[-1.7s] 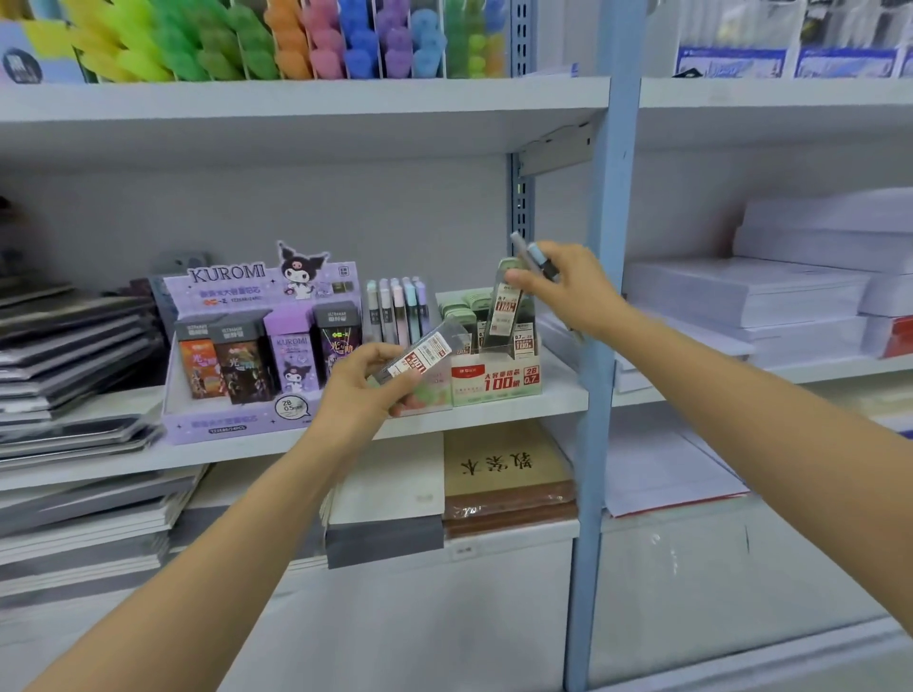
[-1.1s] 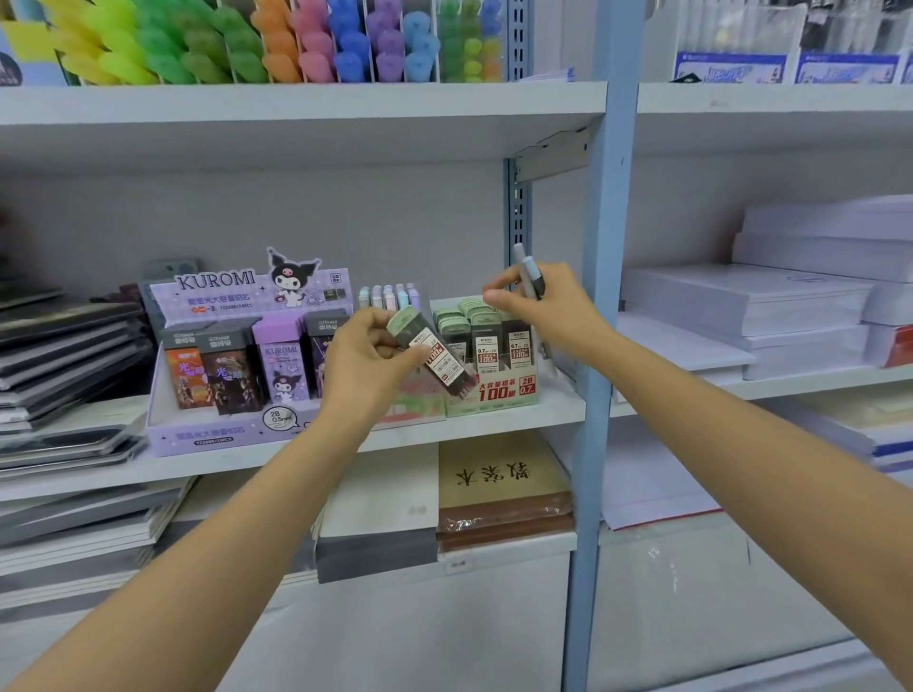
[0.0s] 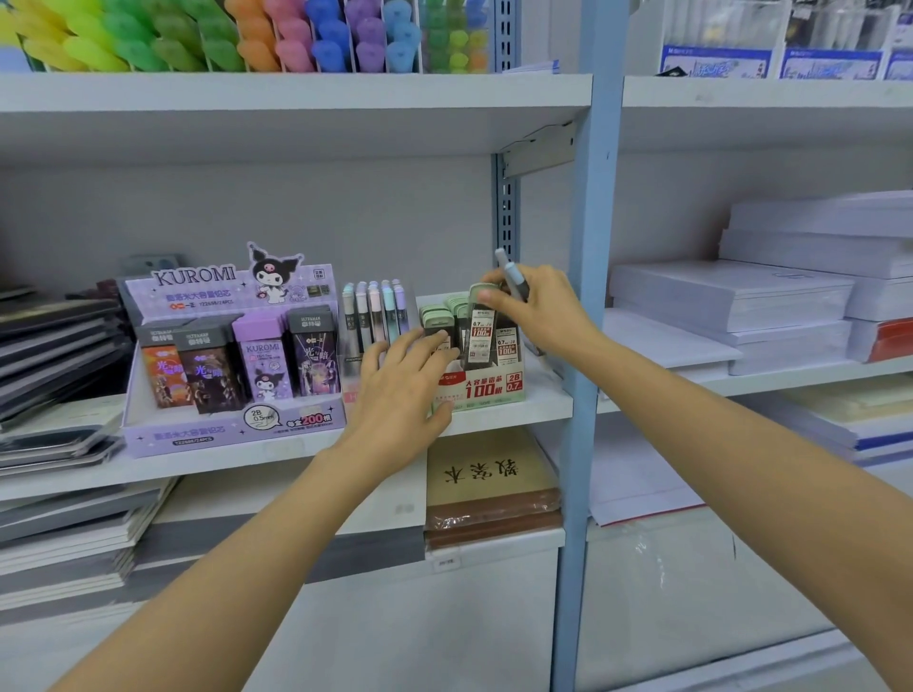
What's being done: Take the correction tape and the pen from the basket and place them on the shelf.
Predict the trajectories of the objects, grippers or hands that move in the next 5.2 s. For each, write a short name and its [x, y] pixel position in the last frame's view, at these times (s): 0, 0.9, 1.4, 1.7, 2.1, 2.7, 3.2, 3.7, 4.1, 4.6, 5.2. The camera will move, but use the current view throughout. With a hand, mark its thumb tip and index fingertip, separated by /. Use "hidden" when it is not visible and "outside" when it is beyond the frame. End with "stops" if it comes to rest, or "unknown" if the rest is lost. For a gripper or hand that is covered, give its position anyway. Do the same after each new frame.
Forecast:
green-capped lead refill case: [481, 327] hidden hidden hidden hidden hidden [477, 346] stops
grey pen: [504, 267] [475, 343] [353, 351] [315, 363] [262, 372] [249, 320] [296, 324] [346, 301] [347, 302] [347, 302] [355, 303]
light blue pen: [518, 282] [505, 286] [438, 384] [371, 373] [312, 378] [350, 301] [407, 310] [401, 317] [407, 314] [406, 316] [393, 332]
left hand: [451, 396]/[456, 342] [470, 375]/[490, 380] [402, 412]/[409, 421] [366, 440]/[361, 455] [304, 437]/[314, 450] [242, 372]/[270, 374] [288, 373]/[309, 375] [337, 346]/[354, 345] stops
right hand: [478, 288]/[479, 290] [469, 259]/[448, 314] [429, 244]/[403, 307] [379, 244]/[346, 302] [352, 289]/[338, 275] [372, 255]/[388, 254] [408, 270]/[425, 267] [408, 275]/[420, 270] [426, 270]/[429, 267] [423, 270]/[425, 269] [386, 255]/[384, 231]

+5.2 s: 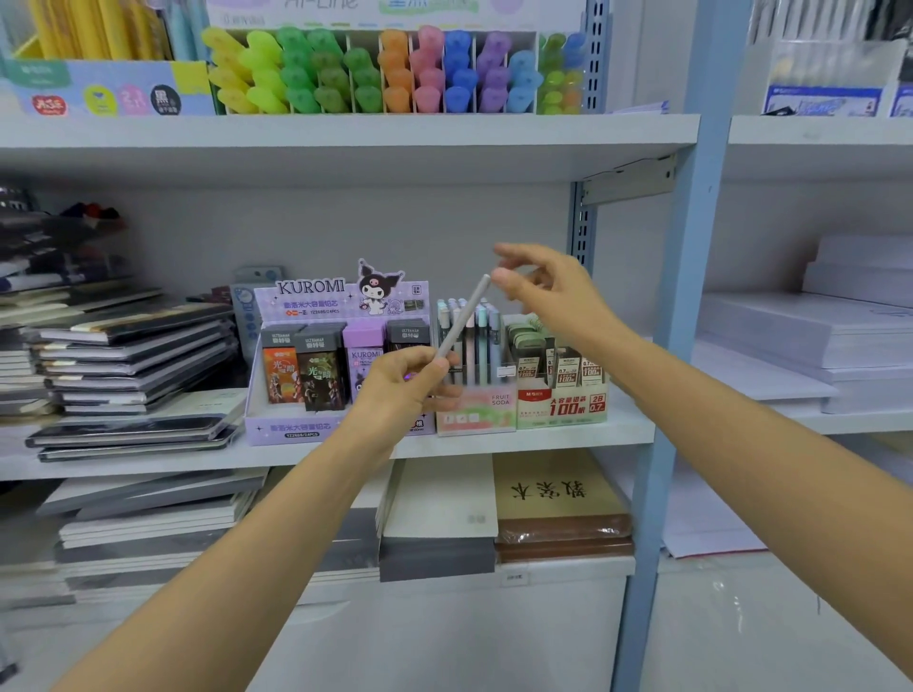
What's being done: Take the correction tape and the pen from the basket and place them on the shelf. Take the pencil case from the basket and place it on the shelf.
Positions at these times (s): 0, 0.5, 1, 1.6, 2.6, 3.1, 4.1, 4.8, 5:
grey pen: [462, 318] [446, 342] [474, 376] [518, 294] hidden hidden hidden hidden hidden
orange case with dark grey cap: hidden hidden hidden hidden hidden outside outside [367, 457] [346, 363]
left hand: [443, 361]/[459, 360] [449, 339]/[451, 334] [489, 363]/[488, 365] [461, 405]/[460, 342] [459, 435]/[462, 372] outside outside [320, 456]/[317, 415] [302, 455]/[300, 402]
right hand: [494, 276]/[489, 253] [485, 388]/[478, 369] [493, 310]/[483, 301] [544, 245]/[543, 240] [487, 357]/[488, 348] outside outside [385, 420]/[381, 407] [373, 332]/[374, 322]

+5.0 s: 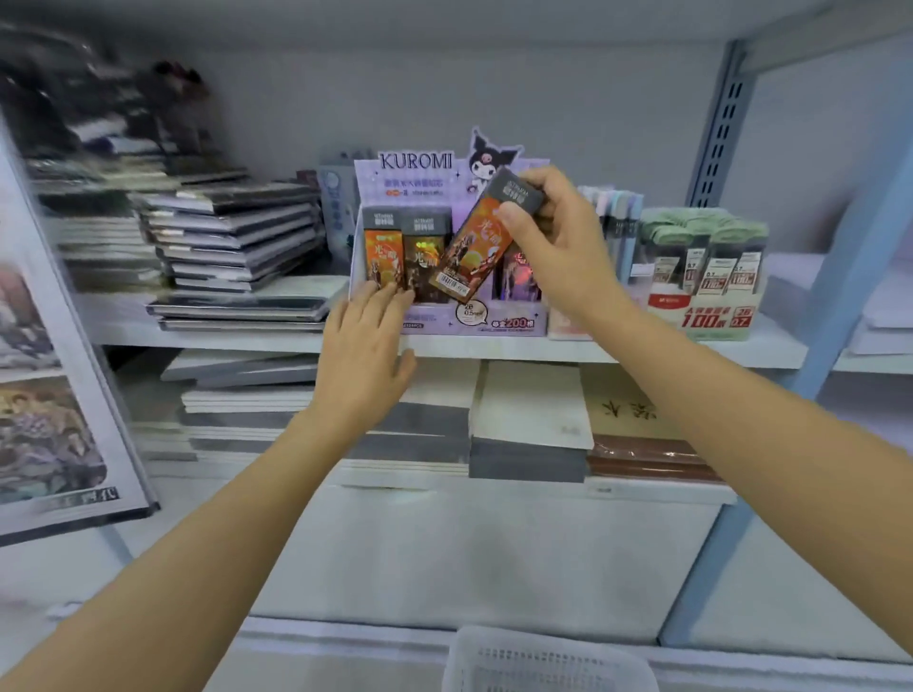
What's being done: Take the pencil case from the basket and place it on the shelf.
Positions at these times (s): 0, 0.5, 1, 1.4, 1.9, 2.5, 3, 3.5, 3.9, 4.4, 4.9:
orange case with dark grey cap: [485, 237] [378, 237] [371, 244] [378, 255] [384, 247] stops
left hand: [406, 347]/[404, 292] [360, 363]/[365, 301] [359, 362]/[370, 303] [360, 363]/[369, 308] [389, 243]/[393, 196] [444, 257]/[443, 188] [468, 250]/[454, 186] [525, 334]/[530, 289] [509, 328]/[515, 306] [541, 221]/[561, 171] [554, 208]/[566, 165]
right hand: [502, 209]/[504, 197] [385, 216]/[387, 202] [367, 217]/[366, 192] [382, 223]/[373, 197] [414, 245]/[414, 192] [481, 261]/[481, 183] [503, 235]/[514, 177] [588, 259]/[586, 203] [582, 291]/[565, 255] [592, 218]/[593, 183] [583, 238]/[578, 185]

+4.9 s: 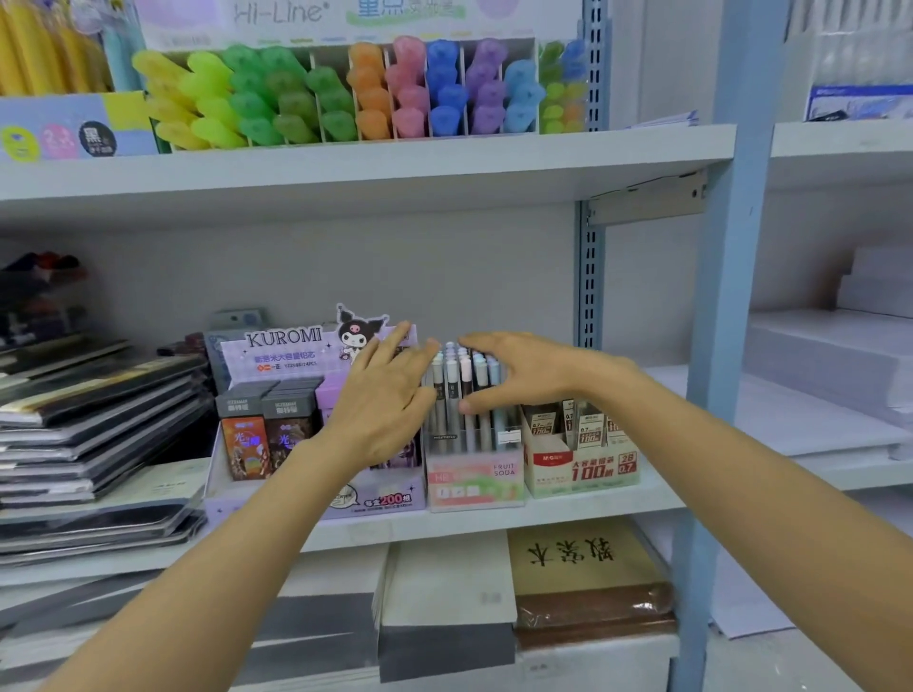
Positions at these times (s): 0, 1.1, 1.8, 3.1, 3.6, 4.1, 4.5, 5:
left hand: [426, 376]/[435, 330] [524, 396]/[505, 341] [546, 422]/[525, 365] [547, 462]/[540, 406] [592, 429]/[566, 369] [522, 442]/[519, 387] [500, 461]/[489, 395] [505, 485]/[488, 406]
right hand: [457, 404]/[454, 344] [568, 429]/[558, 361] [586, 459]/[583, 421] [594, 375]/[584, 330] [611, 407]/[611, 358] [535, 398]/[521, 354] [537, 403]/[520, 355] [562, 476]/[557, 437]

